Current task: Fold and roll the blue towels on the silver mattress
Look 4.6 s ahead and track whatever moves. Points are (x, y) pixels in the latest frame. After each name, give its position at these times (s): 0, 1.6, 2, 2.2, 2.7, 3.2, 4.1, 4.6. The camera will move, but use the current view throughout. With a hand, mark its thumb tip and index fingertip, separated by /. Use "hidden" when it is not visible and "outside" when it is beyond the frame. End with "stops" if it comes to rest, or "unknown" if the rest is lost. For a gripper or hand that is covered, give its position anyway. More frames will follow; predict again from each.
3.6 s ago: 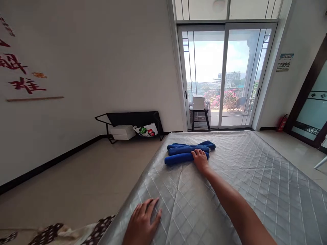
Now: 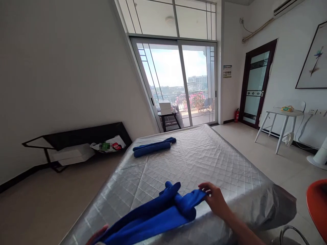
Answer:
blue towel: (152, 218) (156, 156) (172, 179) (171, 182) (174, 186) (174, 185) (177, 186) (179, 185)
right hand: (202, 194)/(197, 187) (240, 120)/(236, 119) (231, 162)/(228, 163) (231, 172)/(227, 173) (232, 172)/(228, 175) (190, 162)/(190, 157) (210, 151)/(212, 147) (161, 172)/(164, 165)

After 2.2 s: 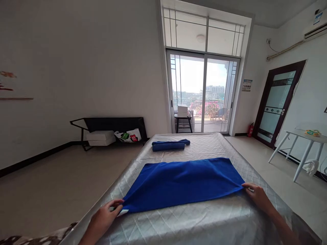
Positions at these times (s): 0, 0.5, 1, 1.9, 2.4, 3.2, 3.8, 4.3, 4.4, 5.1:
blue towel: (184, 182) (186, 187) (184, 186) (186, 188) stops
left hand: (120, 203)/(123, 203) (121, 201)/(123, 203) (166, 171)/(164, 166) (148, 173)/(147, 167) (150, 171)/(147, 165) (149, 171)/(147, 165) (147, 174)/(147, 168) (149, 172)/(147, 166) stops
right hand: (244, 186)/(240, 187) (245, 188)/(241, 189) (202, 167)/(202, 162) (222, 161)/(225, 157) (174, 170)/(177, 164) (225, 161)/(227, 158) (177, 169)/(178, 163) (217, 162)/(220, 158) (223, 162)/(226, 158) (180, 168)/(182, 161)

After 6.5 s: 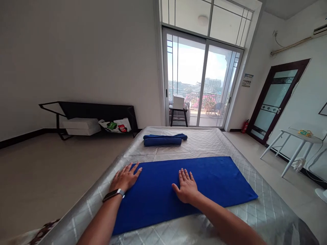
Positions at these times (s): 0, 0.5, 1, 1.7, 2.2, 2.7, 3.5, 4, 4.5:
left hand: (139, 169)/(137, 162) (138, 168)/(136, 162) (182, 175)/(183, 169) (109, 215)/(121, 201) (180, 176)/(178, 167) (153, 169)/(149, 162) (144, 174)/(143, 165) (143, 175)/(142, 167) (147, 171)/(142, 163)
right hand: (174, 180)/(180, 168) (231, 172)/(235, 166) (232, 172)/(236, 165) (232, 173)/(235, 165) (232, 172)/(235, 166) (232, 173)/(235, 166) (178, 168)/(180, 160) (220, 159)/(223, 155) (219, 159)/(221, 154)

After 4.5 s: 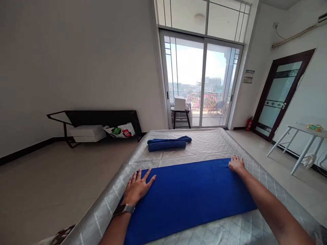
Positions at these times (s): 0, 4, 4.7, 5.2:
blue towel: (186, 195) (158, 201) (205, 183) (215, 209)
left hand: (153, 177)/(148, 169) (98, 244)/(99, 237) (130, 149)/(128, 143) (148, 160)/(147, 153)
right hand: (226, 160)/(228, 155) (144, 167)/(141, 166) (242, 138)/(241, 135) (268, 153)/(260, 146)

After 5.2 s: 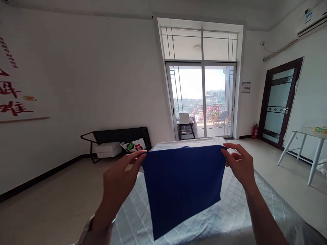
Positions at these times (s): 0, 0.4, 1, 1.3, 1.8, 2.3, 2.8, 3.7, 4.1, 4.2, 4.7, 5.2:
blue towel: (183, 185) (207, 179) (189, 188) (186, 187) (187, 188) (188, 189) (188, 190) (187, 193) stops
left hand: (144, 154)/(145, 152) (165, 162)/(164, 160) (158, 210)/(158, 217) (157, 209)/(156, 218) (157, 207)/(154, 217) (181, 189)/(181, 187) (182, 186)/(179, 179) (175, 184)/(171, 176) (198, 177)/(198, 172) (194, 177)/(193, 171) (171, 173)/(167, 170) (204, 177)/(203, 168)
right hand: (222, 148)/(222, 145) (241, 138)/(243, 136) (181, 178)/(177, 175) (204, 194)/(205, 184) (205, 181)/(207, 174) (204, 181)/(207, 173) (205, 181)/(208, 173) (201, 169)/(204, 164) stops

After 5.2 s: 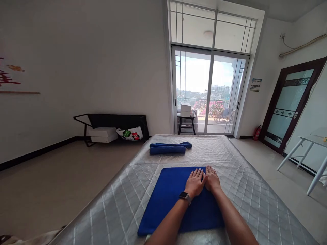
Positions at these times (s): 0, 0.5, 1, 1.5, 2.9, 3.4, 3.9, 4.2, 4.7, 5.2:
left hand: (205, 181)/(204, 171) (174, 173)/(170, 168) (173, 173)/(169, 167) (173, 172)/(168, 167) (167, 188)/(163, 180) (181, 192)/(177, 180) (192, 202)/(191, 189) (161, 201)/(158, 189) (162, 202)/(157, 191) (181, 196)/(176, 186)
right hand: (204, 173)/(206, 166) (203, 172)/(206, 166) (204, 173)/(206, 165) (204, 179)/(207, 170) (205, 188)/(208, 177) (204, 197)/(209, 185) (204, 197)/(208, 185) (204, 197)/(208, 185) (204, 183)/(207, 173) (202, 181)/(206, 172)

